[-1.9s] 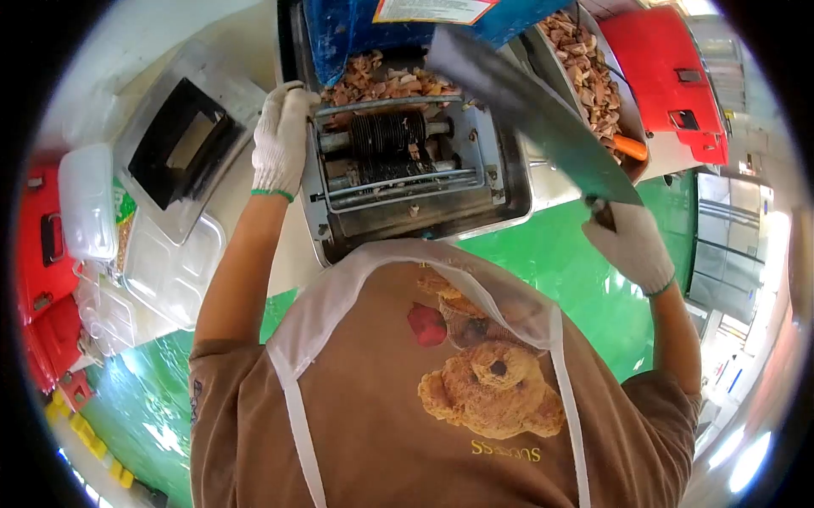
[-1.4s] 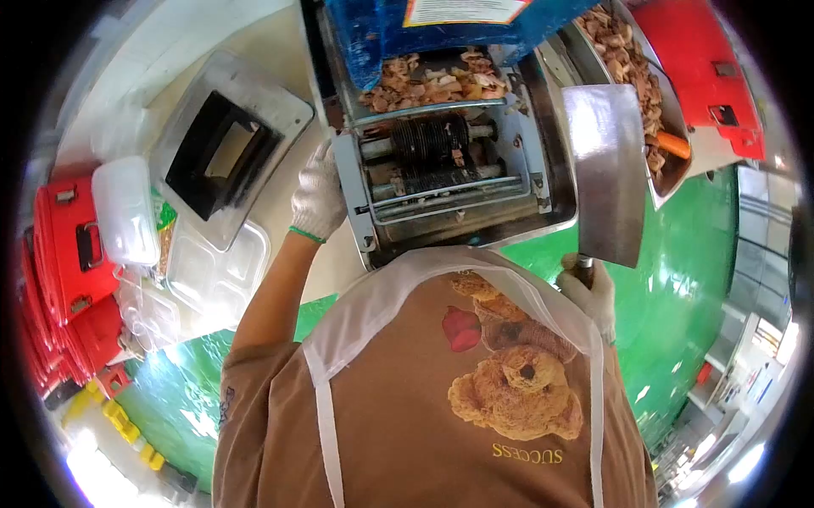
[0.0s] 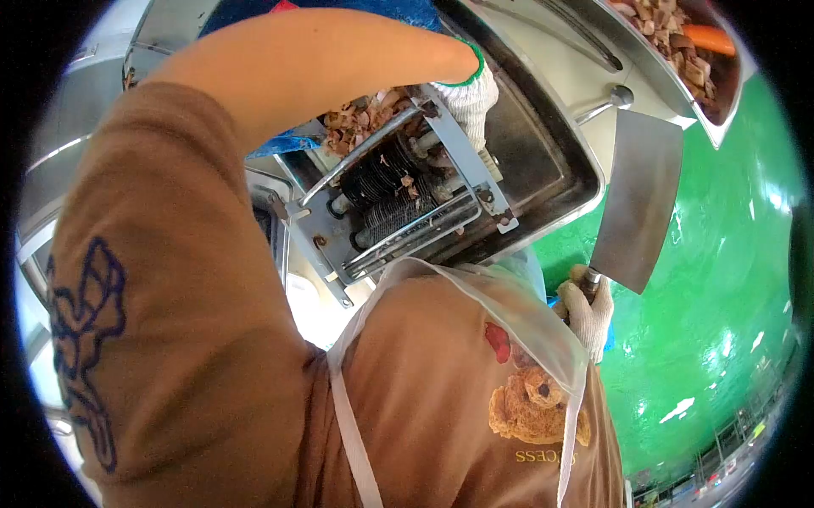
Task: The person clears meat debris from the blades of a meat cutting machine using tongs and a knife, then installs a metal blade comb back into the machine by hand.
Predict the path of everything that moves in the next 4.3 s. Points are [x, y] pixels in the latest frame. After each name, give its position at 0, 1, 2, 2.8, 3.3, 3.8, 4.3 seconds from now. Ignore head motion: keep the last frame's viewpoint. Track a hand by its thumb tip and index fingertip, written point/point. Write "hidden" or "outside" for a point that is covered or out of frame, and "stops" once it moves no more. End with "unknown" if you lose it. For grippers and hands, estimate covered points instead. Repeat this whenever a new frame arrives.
steel cleaver with dark wooden handle: [636, 206] [618, 185] [600, 180] [623, 205] [453, 251] [454, 237] [442, 209]
left hand: [470, 155]/[442, 117] [461, 150]/[448, 124] [460, 142]/[463, 121] [426, 130]/[430, 105] [282, 201]/[288, 184] [293, 196]/[303, 181] [286, 187]/[296, 173]
right hand: [568, 286]/[573, 276] [559, 266]/[560, 254] [546, 266]/[550, 253] [599, 312]/[604, 283] [576, 307]/[579, 278] [551, 294]/[555, 269] [522, 277]/[522, 252]

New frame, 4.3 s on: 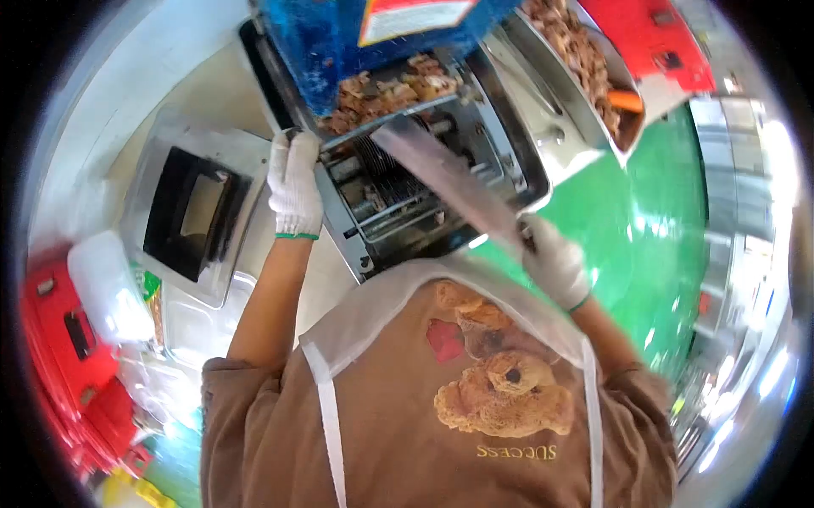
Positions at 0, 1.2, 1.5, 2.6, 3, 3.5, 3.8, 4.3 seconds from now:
steel cleaver with dark wooden handle: [458, 188] [577, 177] [575, 170] [498, 200] [512, 174] [507, 197] [499, 189] [504, 203]
left hand: [301, 137]/[302, 132] [298, 140]/[291, 137] [279, 148]/[275, 141] [307, 140]/[294, 126] stops
right hand: [528, 239]/[530, 218] [556, 257]/[558, 244] [556, 257]/[555, 243] [586, 215]/[588, 201] [595, 215]/[602, 200] [594, 206]/[597, 194] [580, 223]/[586, 211] [583, 212]/[591, 203]

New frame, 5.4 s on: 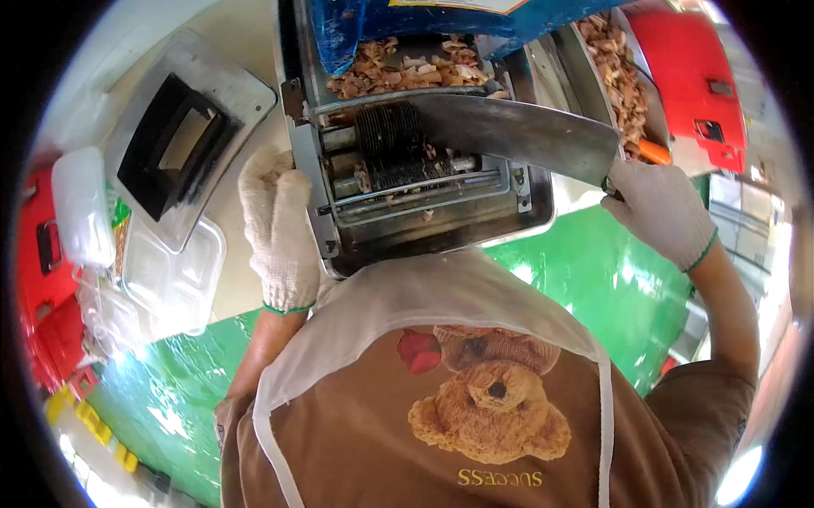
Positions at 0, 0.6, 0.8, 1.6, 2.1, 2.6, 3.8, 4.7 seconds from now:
steel cleaver with dark wooden handle: [532, 135] [513, 101] [505, 111] [496, 95] [537, 120] [528, 186] [524, 202] [519, 151]
left hand: [289, 175]/[277, 151] [279, 189]/[261, 174] [285, 189]/[269, 173] [278, 191]/[265, 175] [299, 168]/[281, 161] [286, 193]/[276, 178] [370, 222]/[364, 184] [365, 209]/[364, 196]
right hand: [612, 200]/[624, 187] [607, 131]/[607, 116] [610, 129]/[612, 114] [595, 98]/[597, 82] [630, 162]/[632, 146] [640, 214]/[593, 168] [636, 235]/[593, 184] [616, 222]/[590, 199]

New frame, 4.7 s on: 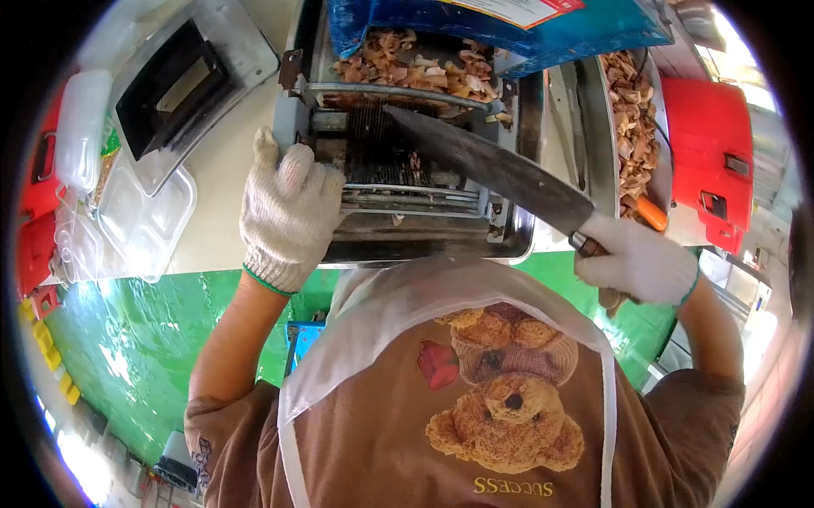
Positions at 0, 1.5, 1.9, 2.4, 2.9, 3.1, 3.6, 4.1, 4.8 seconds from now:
steel cleaver with dark wooden handle: [502, 171] [513, 125] [513, 119] [512, 123] [567, 116] [625, 165] [601, 138] [544, 125] [538, 151]
left hand: [326, 195]/[329, 181] [331, 196]/[328, 185] [335, 199]/[331, 183] [333, 199]/[332, 185] [330, 211]/[335, 180] [337, 211]/[342, 181] [343, 214]/[352, 179] [506, 308]/[483, 208] [345, 225]/[337, 183]
right hand: [589, 269]/[568, 239] [617, 170]/[621, 160] [612, 185]/[616, 171] [618, 178]/[625, 165] [620, 230]/[623, 229] [612, 258]/[612, 255] [589, 210]/[590, 207] [582, 284]/[571, 260] [629, 271]/[621, 212]

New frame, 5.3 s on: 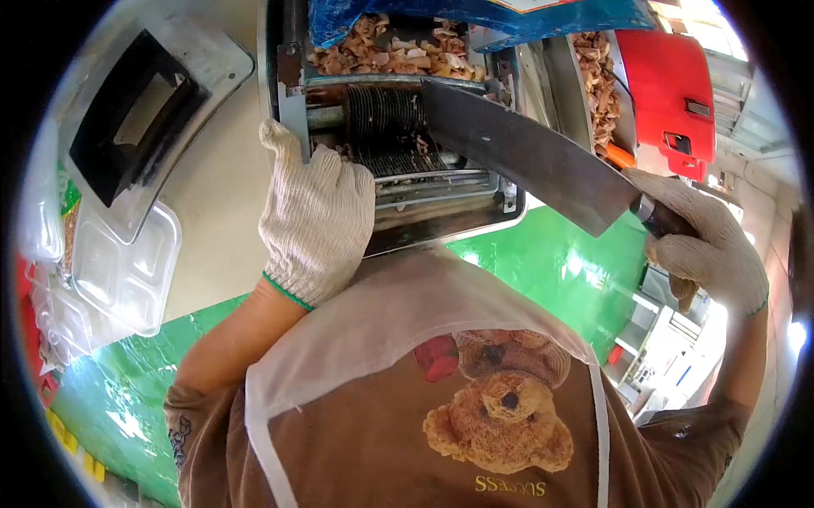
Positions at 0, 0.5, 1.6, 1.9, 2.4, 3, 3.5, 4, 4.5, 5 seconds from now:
steel cleaver with dark wooden handle: [541, 159] [518, 171] [514, 150] [517, 164] [527, 166] [521, 164] [522, 166] [515, 166] [463, 181] [511, 193]
left hand: [343, 189]/[340, 189] [348, 200]/[341, 186] [347, 195]/[346, 175] [351, 193]/[348, 171] [348, 200]/[346, 174] [345, 204]/[346, 172] [342, 203]/[344, 173] [341, 202]/[343, 175] [342, 203]/[339, 177] [346, 191]/[344, 181]
right hand: [665, 253]/[633, 192] [650, 278]/[617, 211] [640, 242]/[602, 178] [651, 254]/[613, 192] [658, 258]/[620, 195] [657, 263]/[615, 202] [656, 268]/[618, 199] [648, 274]/[609, 208] [585, 316]/[565, 240] [645, 287]/[612, 225]

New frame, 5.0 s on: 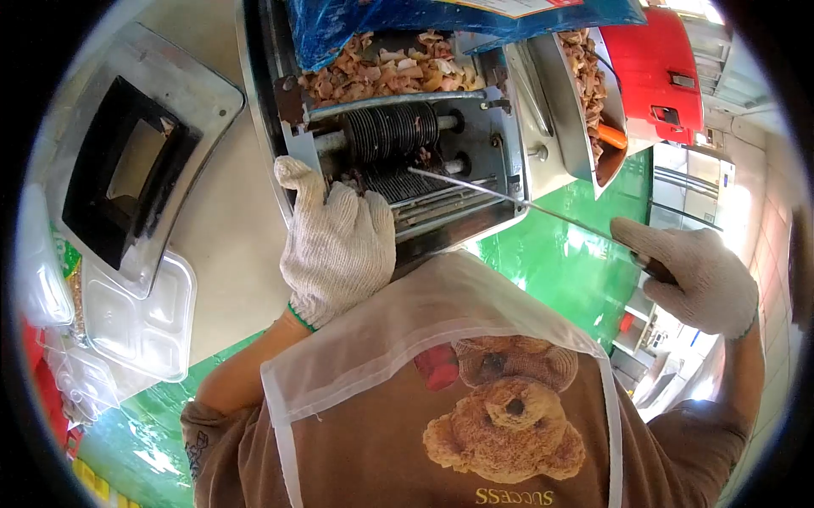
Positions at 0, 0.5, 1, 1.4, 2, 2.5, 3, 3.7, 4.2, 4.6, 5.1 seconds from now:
steel cleaver with dark wooden handle: [524, 204] [520, 157] [517, 172] [551, 183] [115, 227] [144, 369] [222, 226] [232, 170] [206, 213] stops
left hand: [366, 221]/[362, 211] [396, 212]/[412, 175] [353, 232]/[363, 217] [268, 281]/[262, 261] [305, 407]/[315, 319] [221, 439]/[219, 447] [257, 320]/[236, 325] [298, 239]/[300, 219] [258, 279]/[245, 260] [316, 344]/[309, 340] [422, 369]/[418, 366]
right hand: [653, 279]/[621, 228] [647, 209]/[617, 173] [640, 152]/[639, 139] [654, 180]/[663, 173] [350, 391]/[256, 379] [495, 263]/[468, 140] [645, 219]/[649, 172] [572, 195]/[569, 182] [558, 152]/[557, 141] [558, 160]/[550, 152] [432, 367]/[415, 369]

